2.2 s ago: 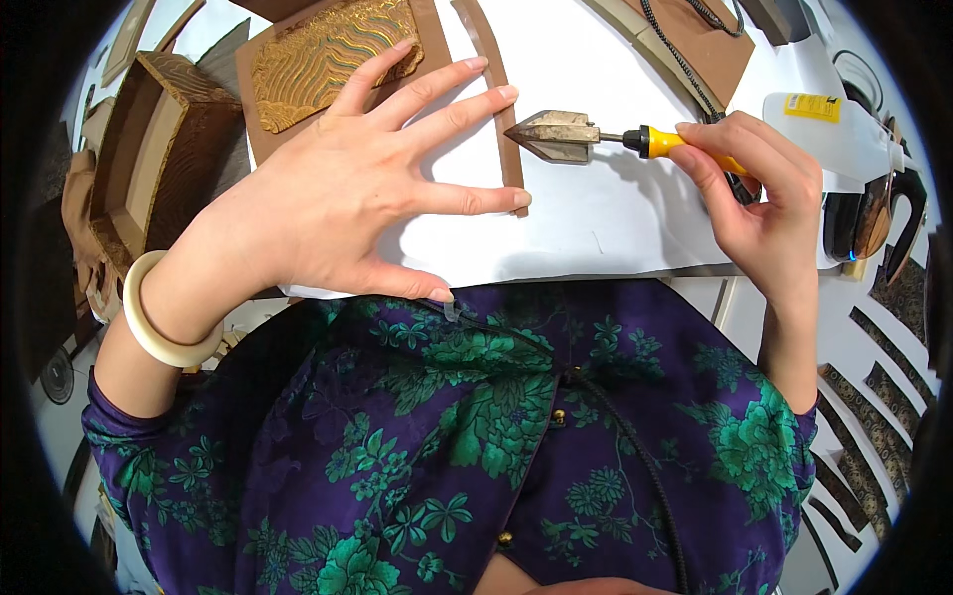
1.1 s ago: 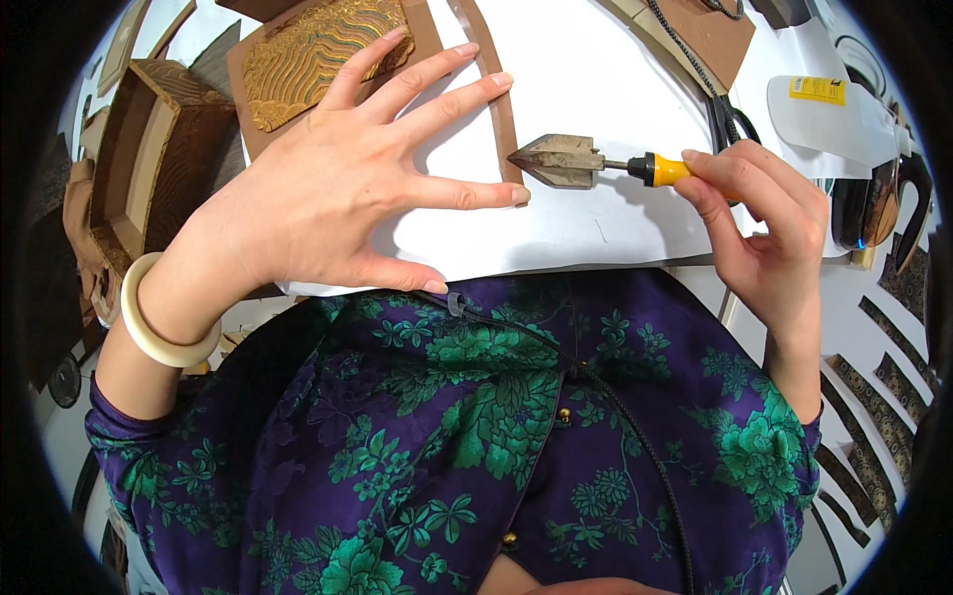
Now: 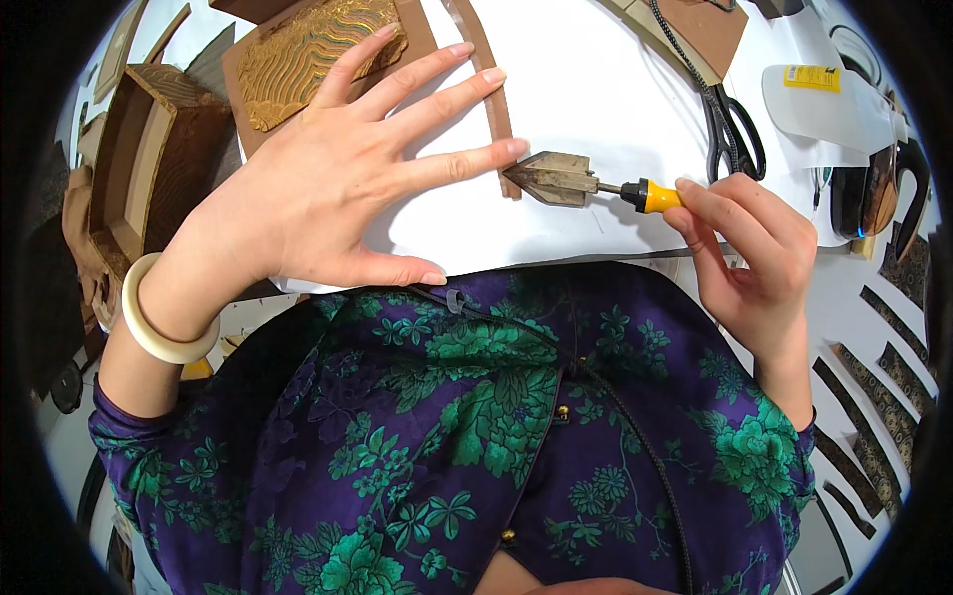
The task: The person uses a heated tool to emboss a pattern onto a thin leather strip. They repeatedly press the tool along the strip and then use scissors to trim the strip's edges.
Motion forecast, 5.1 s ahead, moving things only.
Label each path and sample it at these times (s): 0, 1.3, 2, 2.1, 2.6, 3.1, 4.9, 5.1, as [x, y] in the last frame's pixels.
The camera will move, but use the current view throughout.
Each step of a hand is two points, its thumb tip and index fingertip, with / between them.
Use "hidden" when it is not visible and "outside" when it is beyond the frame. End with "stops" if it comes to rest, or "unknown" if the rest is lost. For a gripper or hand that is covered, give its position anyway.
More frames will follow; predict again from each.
mini iron with yellow handle: [634, 193] [641, 180] [633, 128] [631, 118] [614, 78] [584, 28] hidden hidden
thin brown leather strip: [494, 92] [496, 91] [492, 88] [492, 89] [489, 91] [491, 87] [472, 142] [456, 194]
left hand: [446, 278]/[510, 146] [448, 285]/[508, 191] [450, 303]/[512, 196] [455, 306]/[511, 196] [457, 319]/[513, 208] [455, 316]/[524, 209] [489, 304]/[515, 229] [463, 260]/[427, 228]
right hand: [676, 211]/[682, 187] [680, 188]/[690, 170] [671, 141]/[684, 127] [671, 131]/[685, 120] [656, 88]/[673, 88] [623, 33]/[645, 37] unknown

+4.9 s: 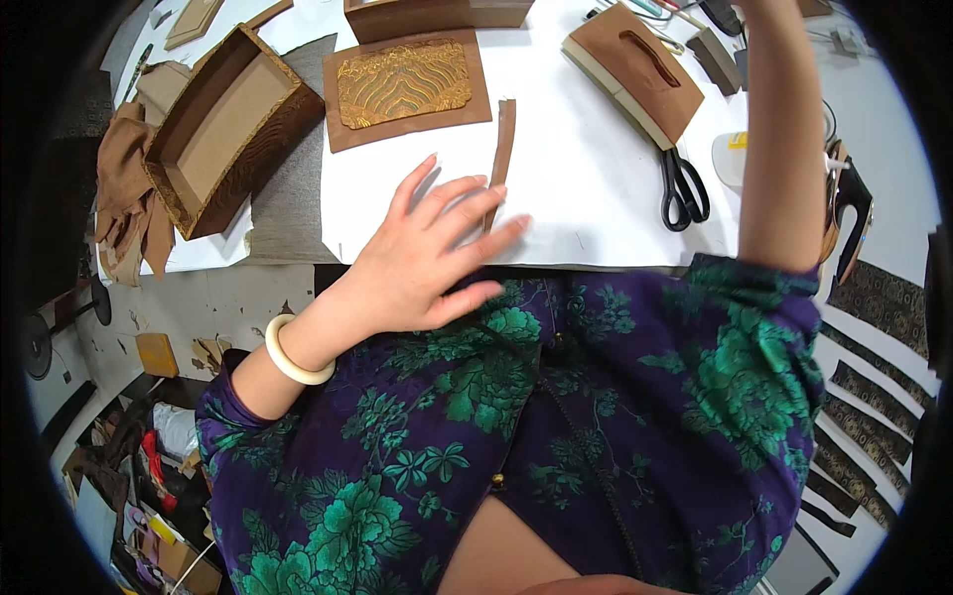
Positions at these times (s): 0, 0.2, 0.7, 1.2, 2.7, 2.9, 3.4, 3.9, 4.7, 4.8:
thin brown leather strip: [500, 164] [487, 196] [442, 177] [527, 198] [533, 152] [526, 145] [518, 133] [542, 191] stops
left hand: [491, 288]/[525, 225] [474, 252]/[455, 221] [432, 198]/[425, 162] [484, 116]/[488, 123] [499, 184]/[516, 131] [502, 184]/[513, 131] [514, 188]/[522, 139] [506, 205]/[519, 137] [504, 213]/[516, 141] [508, 216]/[514, 141]
right hand: outside [504, 177]/[484, 166] [462, 204]/[470, 185] [511, 155]/[509, 153] [534, 158]/[532, 140] [533, 163]/[528, 139] [540, 190]/[531, 149] [549, 129]/[547, 117] [513, 114]/[516, 106] [516, 113]/[517, 104]

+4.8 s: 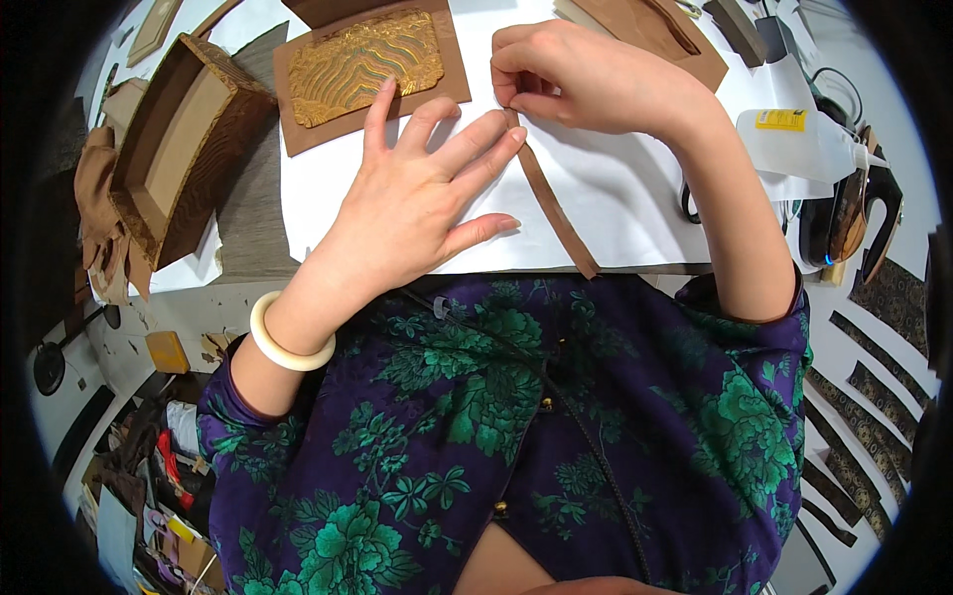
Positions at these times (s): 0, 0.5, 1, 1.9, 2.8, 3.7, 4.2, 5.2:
thin brown leather strip: [543, 193] [545, 193] [530, 161] [521, 138] [531, 170] [532, 166] [534, 199] [538, 184]
left hand: [507, 221]/[515, 135] [507, 223]/[517, 136] [510, 223]/[518, 133] [510, 219]/[525, 149] [508, 228]/[522, 149] [514, 228]/[524, 148] [505, 244]/[516, 158] [490, 243]/[523, 145]
right hand: [517, 100]/[519, 90] [514, 99]/[517, 84] [531, 167]/[541, 145] [544, 206]/[539, 158] [526, 181]/[538, 161] [546, 216]/[546, 173] [762, 3]/outside unknown

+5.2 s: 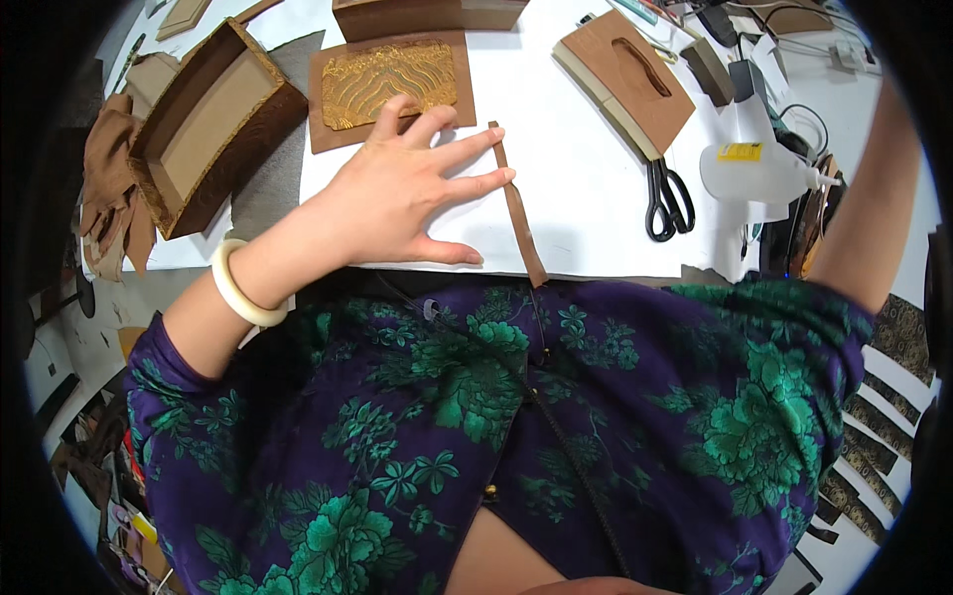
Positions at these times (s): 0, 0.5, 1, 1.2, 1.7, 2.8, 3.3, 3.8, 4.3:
mini iron with yellow handle: hidden [603, 157] [587, 159] [582, 155] [575, 146] [566, 132] [599, 135] [582, 154] [578, 133]

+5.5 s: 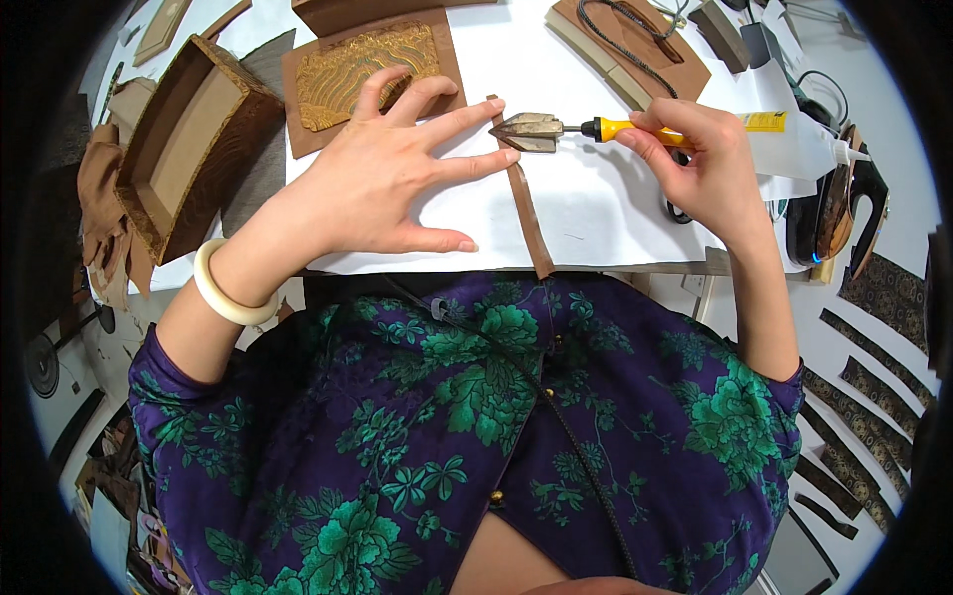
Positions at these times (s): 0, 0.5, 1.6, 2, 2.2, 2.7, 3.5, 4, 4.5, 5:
mini iron with yellow handle: [591, 129] [670, 53] outside outside outside outside hidden hidden hidden hidden
thin brown leather strip: [520, 187] [518, 193] [517, 189] [536, 187] [516, 184] [521, 188] [525, 183] [529, 180] [509, 145] [512, 151]
left hand: [473, 247]/[508, 154] [469, 247]/[514, 165] [478, 247]/[518, 164] [485, 239]/[521, 158] [477, 242]/[509, 162] [483, 248]/[516, 171] [481, 239]/[520, 158] [479, 226]/[515, 145] [481, 220]/[489, 119] [486, 227]/[493, 121]
right hand: [619, 134]/[644, 132] [709, 67]/[718, 71] unknown

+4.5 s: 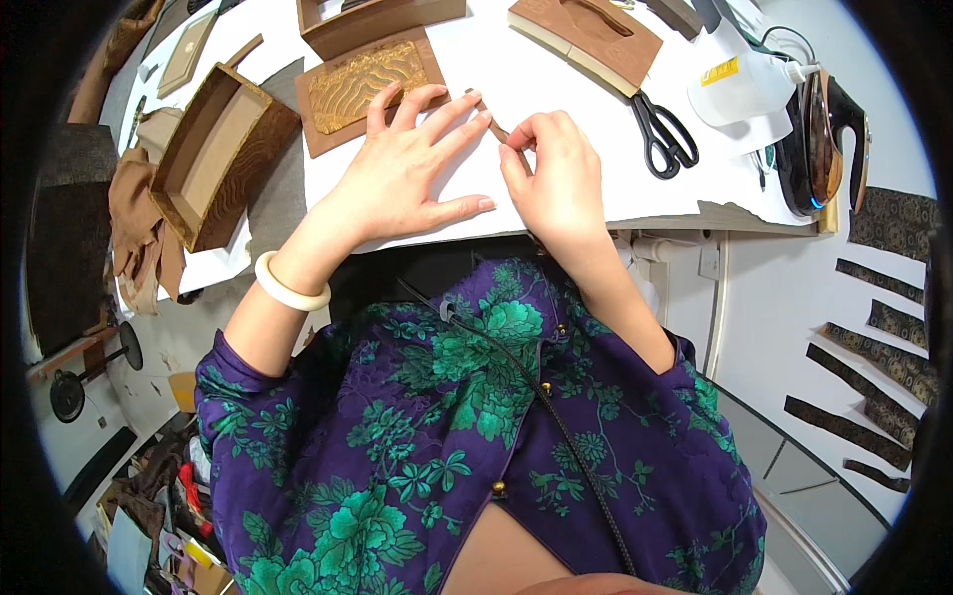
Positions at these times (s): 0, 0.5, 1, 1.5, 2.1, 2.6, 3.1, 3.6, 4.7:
thin brown leather strip: [503, 137] [506, 142] [515, 144] [504, 139] [505, 148] [501, 144] [499, 143] [498, 143] [517, 157]
left hand: [487, 206]/[482, 116] [492, 212]/[486, 117] [493, 212]/[491, 120] [491, 211]/[484, 123] [487, 211]/[483, 121] [491, 206]/[485, 120] [489, 209]/[484, 125] [485, 207]/[494, 121] [495, 222]/[506, 141]
right hand: [506, 148]/[520, 142] [500, 156]/[527, 125] [528, 153]/[529, 150] [514, 152]/[518, 140] [523, 174]/[507, 147] [529, 187]/[510, 147] [531, 189]/[510, 147] [530, 186]/[509, 147] [524, 172]/[525, 156]

